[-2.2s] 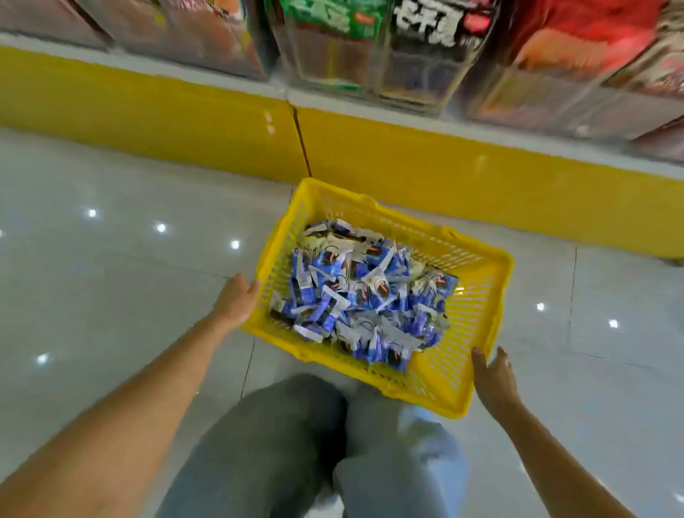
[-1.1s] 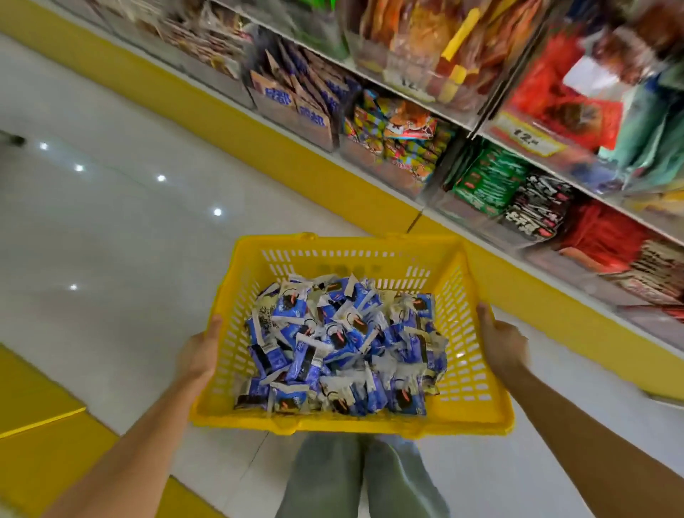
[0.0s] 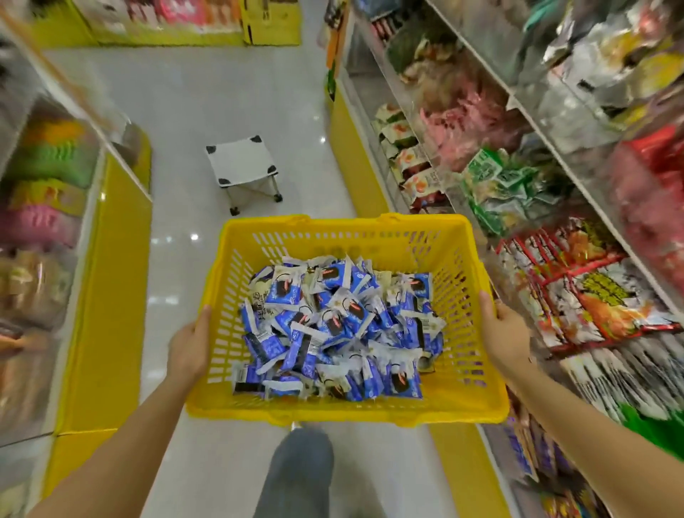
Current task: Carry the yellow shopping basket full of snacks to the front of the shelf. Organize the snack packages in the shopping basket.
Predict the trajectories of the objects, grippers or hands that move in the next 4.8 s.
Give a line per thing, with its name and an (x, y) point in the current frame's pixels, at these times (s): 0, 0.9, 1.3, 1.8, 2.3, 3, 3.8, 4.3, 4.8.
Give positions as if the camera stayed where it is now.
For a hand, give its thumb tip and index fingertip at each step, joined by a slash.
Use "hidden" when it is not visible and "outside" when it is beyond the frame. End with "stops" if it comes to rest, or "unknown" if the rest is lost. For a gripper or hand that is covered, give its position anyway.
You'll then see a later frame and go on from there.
yellow shopping basket: (347, 318) (237, 91) (218, 54) (234, 21) (249, 26) (293, 55) (294, 117) (297, 136) (298, 134)
left hand: (204, 304)/(217, 329) (132, 80)/(148, 109) (131, 31)/(139, 59) outside/(168, 13) outside/(202, 7) (269, 20)/(261, 35) (279, 88)/(269, 96) (281, 106)/(276, 116) (279, 107)/(280, 105)
right hand: (483, 292)/(492, 326) (324, 55)/(330, 81) (296, 31)/(296, 56) (299, 6)/(301, 34) (304, 33)/(296, 49) (337, 71)/(324, 80) (322, 138)/(312, 144) (325, 156)/(318, 164) (319, 154)/(324, 157)

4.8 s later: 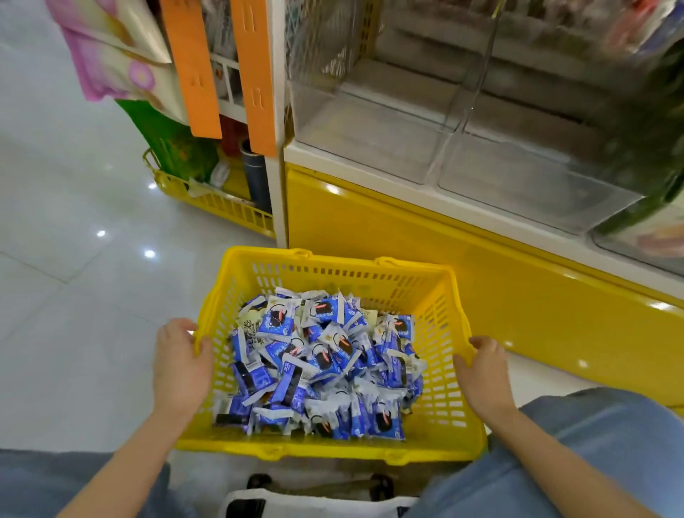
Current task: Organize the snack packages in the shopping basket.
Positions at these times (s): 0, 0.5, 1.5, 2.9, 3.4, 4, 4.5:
blue and white cookie packet: hidden hidden (302, 390) (295, 352) (318, 336) hidden hidden
left hand: (202, 339)/(196, 330) (307, 388)/(282, 368) (320, 370)/(311, 357) (307, 337)/(304, 329) (327, 323)/(322, 315) (290, 295)/(284, 283) (242, 351)/(240, 337)
right hand: (457, 354)/(466, 347) (343, 409)/(355, 397) (370, 378)/(382, 365) (373, 369)/(382, 342) (373, 316)/(380, 304) (354, 315)/(349, 308) (271, 419)/(280, 396)

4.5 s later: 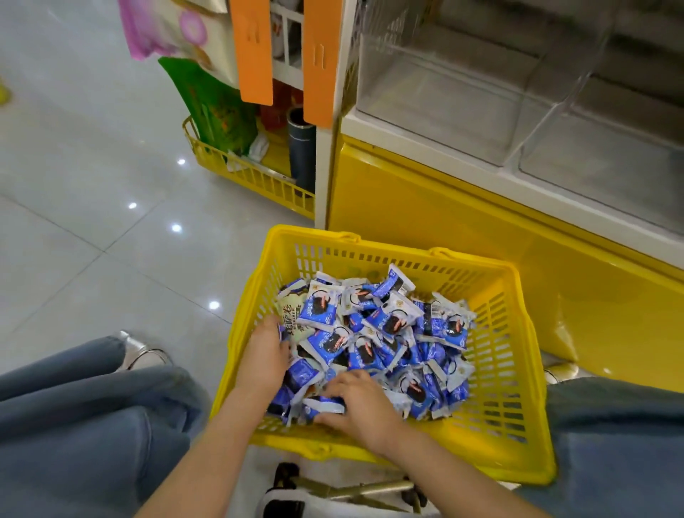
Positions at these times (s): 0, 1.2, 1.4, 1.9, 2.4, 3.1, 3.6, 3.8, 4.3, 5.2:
blue and white cookie packet: hidden (347, 359) (342, 347) (441, 308) (431, 321) stops
blue and white cookie packet: hidden (368, 417) (370, 411) (471, 299) stops
small stack of blue cookie packets: (320, 305) (320, 305) (320, 305) (320, 305) (320, 305) (320, 302) (290, 349) (280, 343) (226, 331) (216, 316)
left hand: (283, 336)/(282, 322) (359, 356)/(330, 336) (354, 344)/(323, 324) (445, 307)/(424, 270) (314, 289)/(294, 283) (316, 312)/(306, 296) (274, 351)/(282, 333) (290, 338)/(283, 319) (246, 333)/(226, 311) (238, 317)/(217, 303)
right hand: (313, 412)/(321, 387) (371, 396)/(373, 378) (366, 407)/(371, 398) (468, 303)/(480, 299) (374, 331)/(367, 306) (311, 348)/(331, 338) (311, 353)/(307, 327) (293, 341)/(286, 322) (279, 374)/(291, 358) (260, 413)/(271, 381)

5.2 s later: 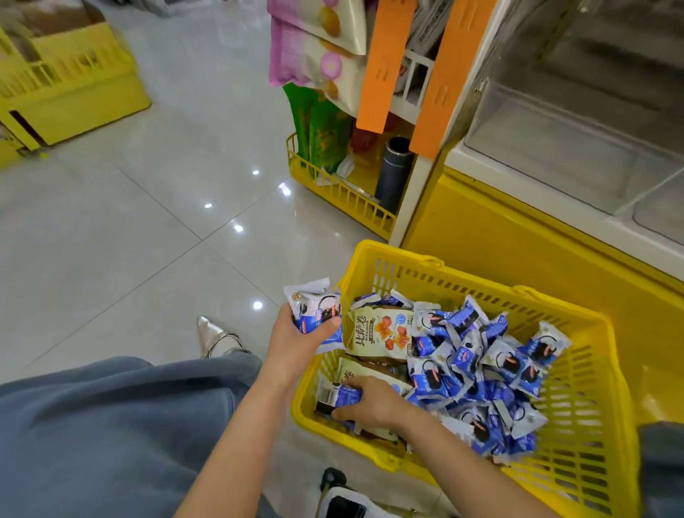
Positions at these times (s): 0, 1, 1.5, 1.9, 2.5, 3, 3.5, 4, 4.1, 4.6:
small stack of blue cookie packets: (316, 312) (502, 323) hidden hidden hidden hidden hidden hidden hidden hidden
blue and white cookie packet: (340, 398) (538, 341) hidden hidden hidden hidden hidden hidden hidden hidden
blue and white cookie packet: (366, 301) (366, 301) (366, 301) (367, 302) (384, 298) (340, 282) (348, 280) (481, 308) (496, 311) (500, 313)
blue and white cookie packet: (395, 300) (395, 300) (395, 300) (395, 300) (394, 300) (393, 300) (384, 285) (521, 327) (528, 331) (545, 333)
left hand: (338, 317)/(319, 300) (512, 330)/(498, 308) (344, 290)/(338, 288) (345, 296)/(343, 303) (398, 318)/(391, 284) (353, 283)/(344, 272) (358, 282)/(351, 272) (482, 315)/(468, 295) (495, 320)/(485, 300) (423, 404)/(423, 379)
right hand: (330, 411)/(339, 384) (533, 350)/(547, 334) (411, 302)/(412, 282) (374, 295)/(374, 289) (396, 291)/(392, 289) (396, 301)/(405, 292) (394, 281)/(398, 286) (539, 307)/(540, 311) (550, 324)/(554, 318) (449, 420)/(450, 387)

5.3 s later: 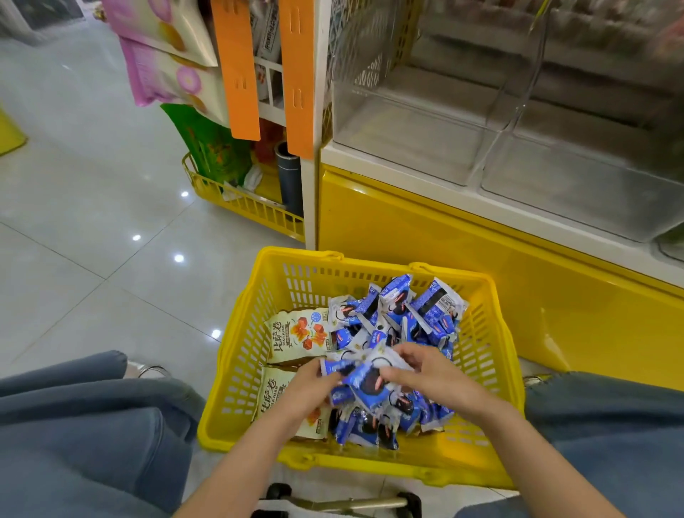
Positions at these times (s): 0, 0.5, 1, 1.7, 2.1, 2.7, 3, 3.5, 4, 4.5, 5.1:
handful of blue cookie packets: (363, 379) (364, 383) (332, 355) (312, 292) (332, 287) (332, 294) stops
bunch of blue and white cookie packets: hidden hidden hidden hidden hidden (346, 421) (345, 421) (342, 378) (347, 366) (388, 379) (341, 344)
left hand: (348, 373)/(347, 368) (383, 389)/(372, 367) (346, 355)/(329, 338) (323, 292)/(303, 286) (336, 289)/(319, 270) (347, 409)/(360, 385) (341, 404)/(353, 405) (328, 342)/(330, 351) (344, 360)/(339, 364) (397, 354)/(393, 365) (358, 347)/(338, 335)
right hand: (376, 370)/(376, 360) (369, 367)/(376, 346) (360, 417)/(364, 398) (352, 293)/(355, 294) (370, 275)/(370, 259) (401, 399)/(406, 377) (393, 418)/(401, 410) (382, 421)/(401, 417) (412, 360)/(423, 362) (405, 371)/(411, 364) (385, 431)/(391, 428)

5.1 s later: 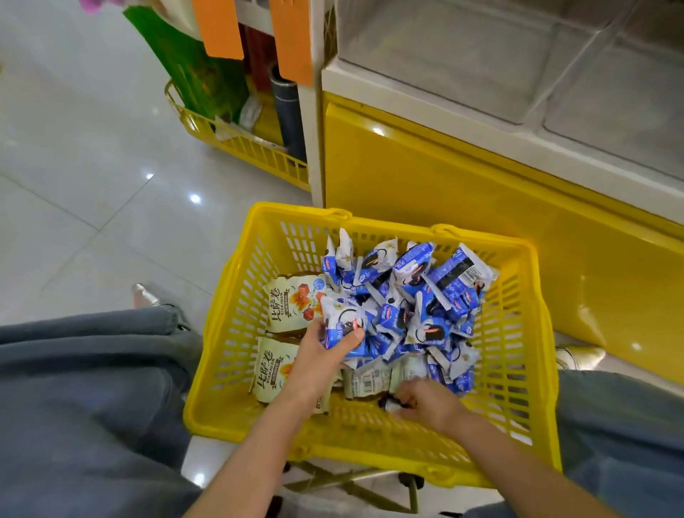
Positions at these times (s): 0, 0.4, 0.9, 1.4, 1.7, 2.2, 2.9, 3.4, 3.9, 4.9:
bunch of blue and white cookie packets: (344, 324) (343, 313) (359, 326) (328, 320) (333, 317) (334, 314) (188, 312) (224, 311) (369, 327) (361, 327)
blue and white cookie packet: (393, 404) (398, 399) (470, 339) (472, 342) (472, 342) (472, 342) hidden hidden hidden hidden
cream pizza roll snack bag: (409, 372) (409, 372) (409, 372) (409, 372) (411, 382) (408, 397) (293, 364) (259, 369) stops
left hand: (364, 328)/(343, 310) (362, 314)/(343, 297) (376, 328)/(358, 316) (342, 320)/(328, 307) (345, 318)/(332, 310) (345, 311)/(333, 300) (203, 304)/(198, 296) (237, 309)/(236, 292) (381, 338)/(363, 311) (361, 317)/(352, 303)
right hand: (391, 406)/(398, 401) (404, 384)/(399, 386) (485, 319)/(477, 314) (415, 384)/(417, 350) (407, 388)/(421, 362) (410, 382)/(423, 380) (345, 379)/(324, 375) (289, 343)/(304, 322) (425, 336)/(437, 350) (431, 299)/(432, 296)

